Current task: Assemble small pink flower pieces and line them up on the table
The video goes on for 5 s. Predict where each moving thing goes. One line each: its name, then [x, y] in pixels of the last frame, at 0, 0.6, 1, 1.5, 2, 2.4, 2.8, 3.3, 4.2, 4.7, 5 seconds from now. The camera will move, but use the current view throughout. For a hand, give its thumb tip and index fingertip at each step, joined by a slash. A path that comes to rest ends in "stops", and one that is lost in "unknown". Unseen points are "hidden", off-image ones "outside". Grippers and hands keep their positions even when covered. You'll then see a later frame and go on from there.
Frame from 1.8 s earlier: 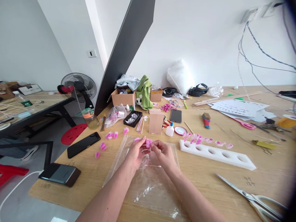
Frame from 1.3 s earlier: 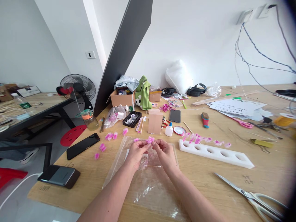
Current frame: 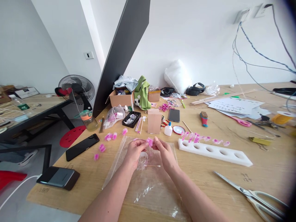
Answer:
pink flower piece: [150, 142] [156, 138] [156, 139] [155, 139] [148, 133] [129, 127] [125, 126] [125, 126] [116, 149] [125, 151] [124, 152]
left hand: [151, 143]/[150, 145] [152, 145]/[152, 146] [153, 146]/[152, 147] [154, 145]/[151, 148] [145, 141]/[145, 142] [130, 133]/[129, 135] [127, 132]/[126, 134] [127, 132]/[126, 134] [112, 159]/[112, 161] [116, 160]/[119, 162] [116, 159]/[118, 161]
right hand: [154, 138]/[152, 146] [158, 138]/[158, 142] [158, 138]/[158, 141] [156, 138]/[156, 142] [161, 136]/[160, 140] [163, 137]/[162, 140] [163, 138]/[161, 141] [163, 137]/[162, 140] [159, 139]/[159, 141] [164, 142]/[163, 143] [163, 143]/[163, 145]

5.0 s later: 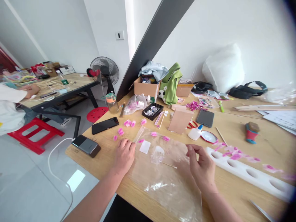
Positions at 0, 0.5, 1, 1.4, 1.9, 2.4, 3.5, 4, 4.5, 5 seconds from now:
pink flower piece: [116, 138] [116, 138] [116, 138] [116, 138] [117, 140] [155, 122] [169, 135] [162, 132] [160, 132] [158, 130]
left hand: [133, 146]/[135, 148] [135, 150]/[138, 152] [116, 142]/[115, 143] [112, 146]/[113, 146] [110, 146]/[114, 145] [160, 129]/[157, 132] [170, 140]/[168, 140] [167, 137]/[163, 138] [165, 136]/[162, 139] [163, 134]/[161, 138]
right hand: [190, 147]/[188, 148] [187, 147]/[186, 149] [185, 148]/[185, 149] [185, 148]/[183, 149] [182, 149]/[181, 150] [172, 142]/[166, 140] [168, 144]/[165, 149] [168, 146]/[165, 148] [165, 147]/[163, 149] [164, 149]/[166, 155]

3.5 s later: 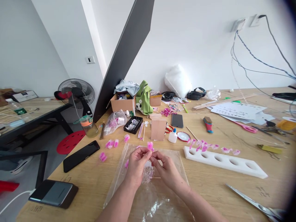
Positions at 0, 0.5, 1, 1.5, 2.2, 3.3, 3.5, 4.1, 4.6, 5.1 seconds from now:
large cream-handled scissors: [261, 208] [261, 208] [261, 208] [261, 208] [261, 208] [261, 208] [267, 212] outside hidden hidden
pink flower piece: [150, 146] [143, 146] [140, 147] [139, 145] [136, 142] [141, 145] [145, 147] [189, 183] outside outside
left hand: [151, 151]/[150, 152] [149, 150]/[146, 152] [146, 149]/[145, 153] [145, 148]/[144, 152] [141, 145]/[140, 149] [146, 149]/[145, 152] [150, 152]/[148, 154] [193, 190]/[188, 190] outside outside
right hand: [151, 156]/[150, 163] [151, 158]/[150, 161] [149, 160]/[149, 163] [149, 163]/[153, 168] [155, 164]/[157, 173] [213, 188]/[210, 189] outside/[268, 217] outside unknown

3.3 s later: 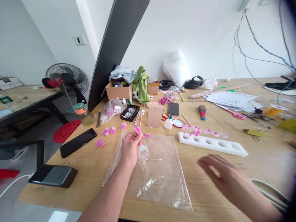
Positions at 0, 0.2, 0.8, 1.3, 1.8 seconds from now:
large cream-handled scissors: [271, 192] [244, 181] [266, 221] outside hidden
pink flower piece: [138, 130] [141, 132] [179, 158] [230, 195] outside
left hand: [143, 134]/[141, 137] [147, 136]/[145, 138] [185, 166]/[181, 167] [244, 214]/[229, 207] outside
right hand: [202, 165]/[199, 166] [254, 193]/[243, 185] outside/[251, 218] outside outside

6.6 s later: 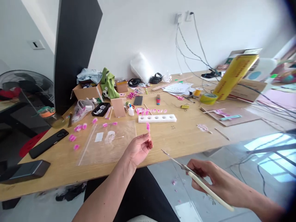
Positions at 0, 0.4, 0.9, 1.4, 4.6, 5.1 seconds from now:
large cream-handled scissors: [189, 171] [200, 180] [200, 181] [202, 182] hidden hidden
pink flower piece: [148, 127] [166, 134] [169, 137] [172, 139] hidden hidden
left hand: [150, 135]/[147, 136] [168, 144]/[165, 146] [172, 147]/[168, 150] [174, 150]/[170, 152] [97, 129]/[98, 130] [97, 129]/[98, 130]
right hand: [189, 180]/[195, 182] [202, 194]/[208, 195] [202, 196]/[211, 196] [205, 198]/[214, 198] unknown

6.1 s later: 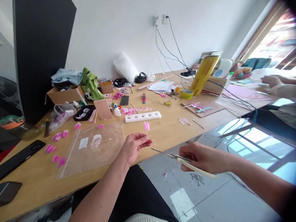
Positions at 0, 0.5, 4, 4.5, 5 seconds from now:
large cream-handled scissors: [178, 158] [187, 164] hidden hidden [166, 149]
pink flower piece: [147, 126] [159, 129] hidden [68, 140] [68, 140]
pink flower piece: [101, 126] [101, 126] [101, 126] [100, 119] [120, 121]
left hand: [149, 137]/[148, 137] [162, 142]/[160, 142] [94, 126]/[96, 129] [95, 122]/[97, 124] [122, 130]/[122, 130]
right hand: [181, 170]/[190, 167] [192, 179]/[198, 174] unknown

